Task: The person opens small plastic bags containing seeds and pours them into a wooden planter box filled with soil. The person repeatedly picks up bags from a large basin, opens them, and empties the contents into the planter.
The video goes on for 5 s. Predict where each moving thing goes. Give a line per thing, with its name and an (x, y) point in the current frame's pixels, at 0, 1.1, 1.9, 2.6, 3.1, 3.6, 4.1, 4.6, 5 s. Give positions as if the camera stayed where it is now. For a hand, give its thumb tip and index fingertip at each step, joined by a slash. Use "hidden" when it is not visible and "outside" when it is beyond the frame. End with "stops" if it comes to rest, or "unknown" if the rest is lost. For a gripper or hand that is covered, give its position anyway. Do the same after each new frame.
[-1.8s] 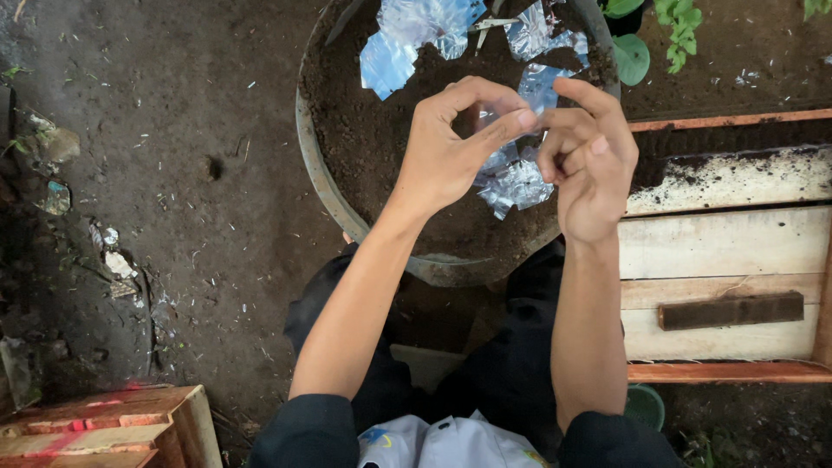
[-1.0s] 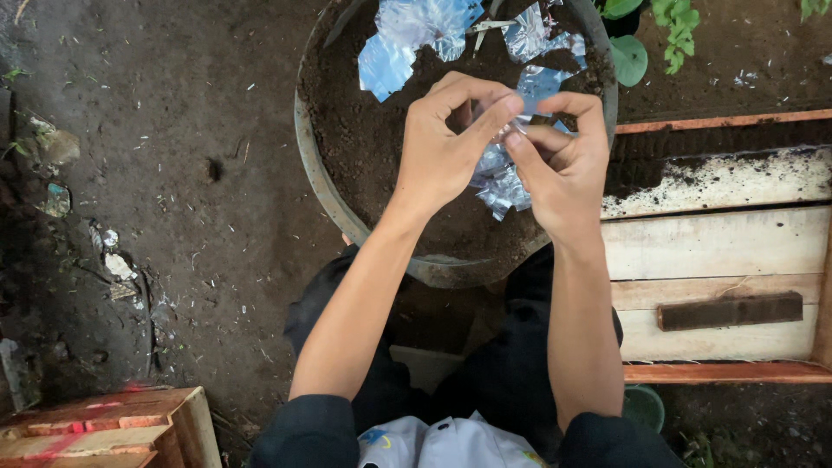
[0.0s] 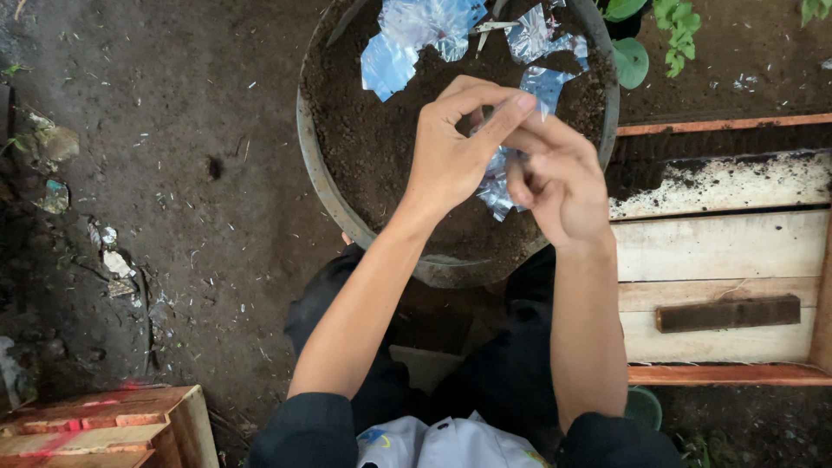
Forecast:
small clear plastic bag: (497, 117) (454, 127) (439, 169) (451, 203) (455, 206) (456, 214) stops
left hand: (525, 105)/(533, 102) (464, 124)/(456, 119) (452, 186)/(444, 162) (460, 222)/(455, 201) (464, 218)/(463, 201) (468, 221)/(461, 206) stops
right hand: (532, 161)/(507, 105) (504, 152)/(484, 145) (427, 195)/(434, 213) (518, 115)/(515, 176) (509, 114)/(493, 176) (513, 125)/(501, 189) (523, 128)/(508, 196) (522, 127)/(504, 198) (522, 128)/(501, 197)

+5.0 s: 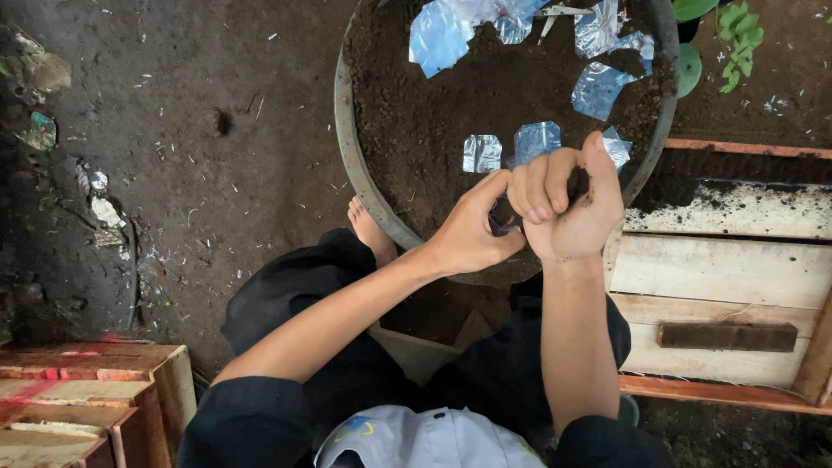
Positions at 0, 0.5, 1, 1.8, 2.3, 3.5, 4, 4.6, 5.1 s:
small clear plastic bag: (503, 217) (502, 215) (503, 215) (491, 177) (513, 169) (754, 203) (715, 190) (705, 185) hidden
left hand: (518, 225)/(516, 210) (520, 229)/(516, 203) (524, 232)/(517, 194) (461, 153)/(486, 136) (462, 142)/(509, 128) (513, 151)/(499, 118) (527, 143)/(512, 112) (524, 147)/(517, 115) (544, 115)/(529, 100)
right hand: (602, 135)/(563, 206) (608, 140)/(552, 204) (612, 145)/(556, 208) (492, 202)/(501, 156) (495, 183)/(520, 151) (738, 196)/(754, 195) (697, 181)/(695, 183) (723, 186)/(705, 176) (754, 204)/(746, 203)

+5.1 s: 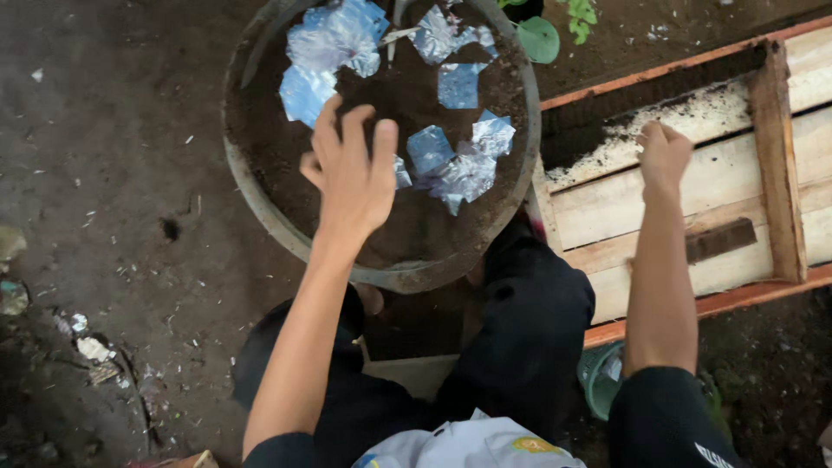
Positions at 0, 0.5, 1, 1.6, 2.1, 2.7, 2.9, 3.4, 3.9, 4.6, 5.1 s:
small clear plastic bag: (399, 173) (399, 173) (388, 174) (395, 137) (405, 117) (412, 132) (407, 128) (408, 127) (393, 114) (388, 116) (389, 125)
left hand: (385, 127)/(385, 117) (318, 163)/(286, 94) (331, 142)/(292, 89) (400, 141)/(403, 134) (391, 103)/(397, 115) (409, 104)/(415, 128) (397, 99)/(409, 113) (402, 103)/(410, 112) (406, 109)/(412, 105) (403, 103)/(409, 103) (411, 112)/(411, 112)
right hand: (650, 126)/(647, 127) (455, 142)/(453, 108) (406, 171)/(411, 166) (405, 141)/(410, 134) (418, 124)/(412, 120) (427, 114)/(426, 145) (504, 86)/(451, 83) (508, 90)/(450, 81) (479, 96)/(429, 78) (452, 111)/(417, 128) (452, 121)/(401, 125)

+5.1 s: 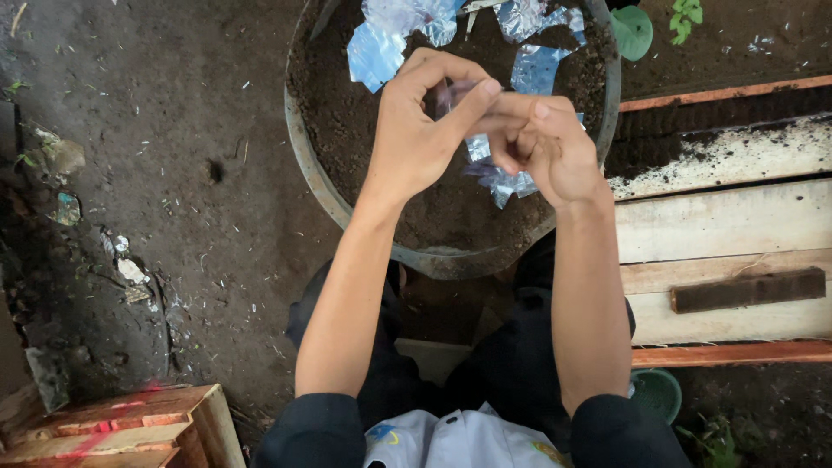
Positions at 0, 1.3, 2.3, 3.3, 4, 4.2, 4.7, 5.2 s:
small clear plastic bag: (462, 99) (367, 91) (401, 181) (447, 202) stops
left hand: (489, 88)/(489, 88) (395, 89)/(382, 76) (422, 185)/(413, 162) (454, 214)/(452, 197) (459, 216)/(452, 195) stops
right hand: (531, 105)/(471, 100) (431, 198)/(437, 211) (444, 152)/(460, 191) (497, 104)/(489, 170) (496, 110)/(478, 182) (493, 109)/(478, 181) (503, 113)/(478, 185) (493, 119)/(470, 187)

